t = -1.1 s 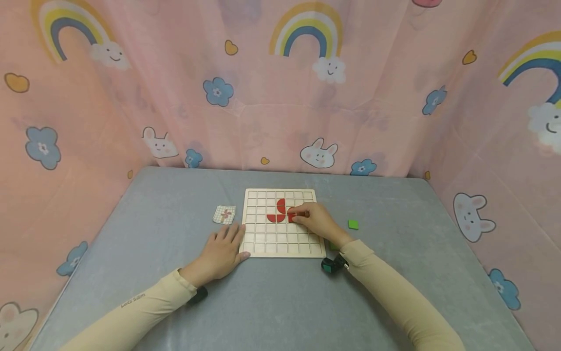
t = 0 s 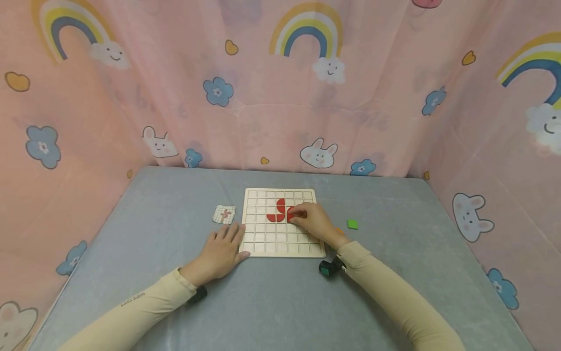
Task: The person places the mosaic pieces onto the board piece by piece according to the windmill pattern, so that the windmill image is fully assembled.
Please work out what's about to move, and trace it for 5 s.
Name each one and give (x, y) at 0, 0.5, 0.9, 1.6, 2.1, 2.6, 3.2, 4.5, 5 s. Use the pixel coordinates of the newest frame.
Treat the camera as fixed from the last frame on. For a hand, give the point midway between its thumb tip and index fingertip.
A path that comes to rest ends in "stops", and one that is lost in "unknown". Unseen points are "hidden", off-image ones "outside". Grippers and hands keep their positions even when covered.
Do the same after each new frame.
right hand: (297, 216) (296, 215) (296, 216) (296, 216) (297, 215) (297, 216) (301, 209) (300, 208) (309, 203)

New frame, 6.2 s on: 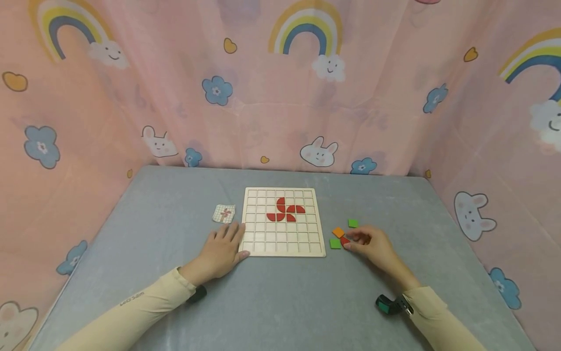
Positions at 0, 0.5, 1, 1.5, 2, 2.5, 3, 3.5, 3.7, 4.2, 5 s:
red quarter-circle mosaic piece: (345, 241) (345, 242) (347, 240) (346, 239) (349, 242) (350, 242) (348, 240) (325, 232) (315, 231) (301, 226) (292, 225)
right hand: (352, 239) (351, 243) (353, 240) (354, 236) (355, 234) (356, 243) (355, 241) (332, 233) (322, 232) (308, 228) (299, 228)

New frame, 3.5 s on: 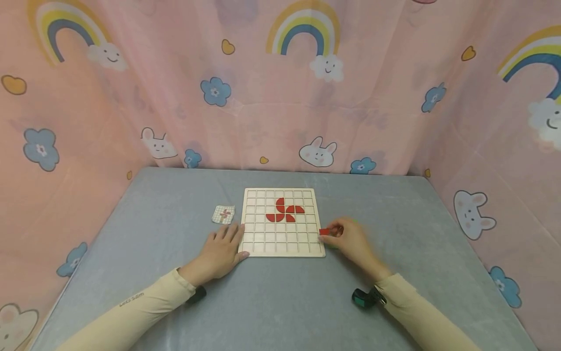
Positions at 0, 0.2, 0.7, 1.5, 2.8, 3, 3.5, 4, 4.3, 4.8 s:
red quarter-circle mosaic piece: (324, 232) (315, 231) (300, 226) (291, 225) stops
right hand: (331, 233) (321, 232) (307, 229) (298, 228) (298, 228) (297, 228) (297, 227) (298, 227) (303, 224) (323, 217)

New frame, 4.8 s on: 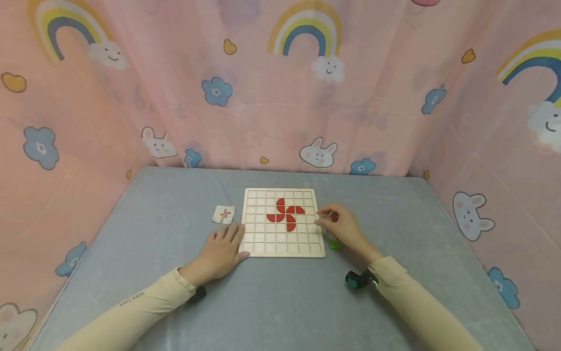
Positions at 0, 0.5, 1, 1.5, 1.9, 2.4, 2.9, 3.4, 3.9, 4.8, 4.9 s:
green square mosaic piece: (353, 224) (353, 224) (353, 224) (353, 224) (353, 223) (353, 224) (352, 223) (352, 222) (343, 218) (304, 222) (299, 222)
right hand: (324, 217) (354, 214) (364, 221) stops

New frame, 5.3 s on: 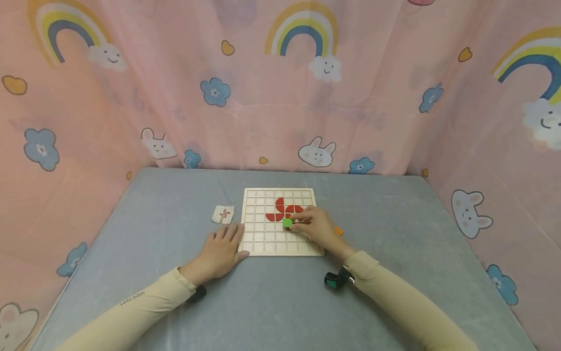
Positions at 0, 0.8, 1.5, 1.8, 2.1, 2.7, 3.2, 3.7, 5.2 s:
right hand: (297, 223) (292, 224) (290, 224) (291, 225) (290, 225) (290, 226) (291, 225) (292, 224) (348, 224)

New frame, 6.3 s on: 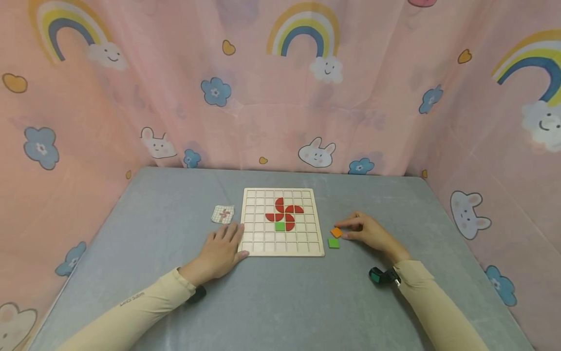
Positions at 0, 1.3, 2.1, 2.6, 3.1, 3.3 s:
orange square mosaic piece: (336, 232) (337, 230) (336, 227) (329, 225) (316, 225) (309, 227)
right hand: (346, 230) (347, 229) (346, 226) (339, 224) (327, 225) (320, 226)

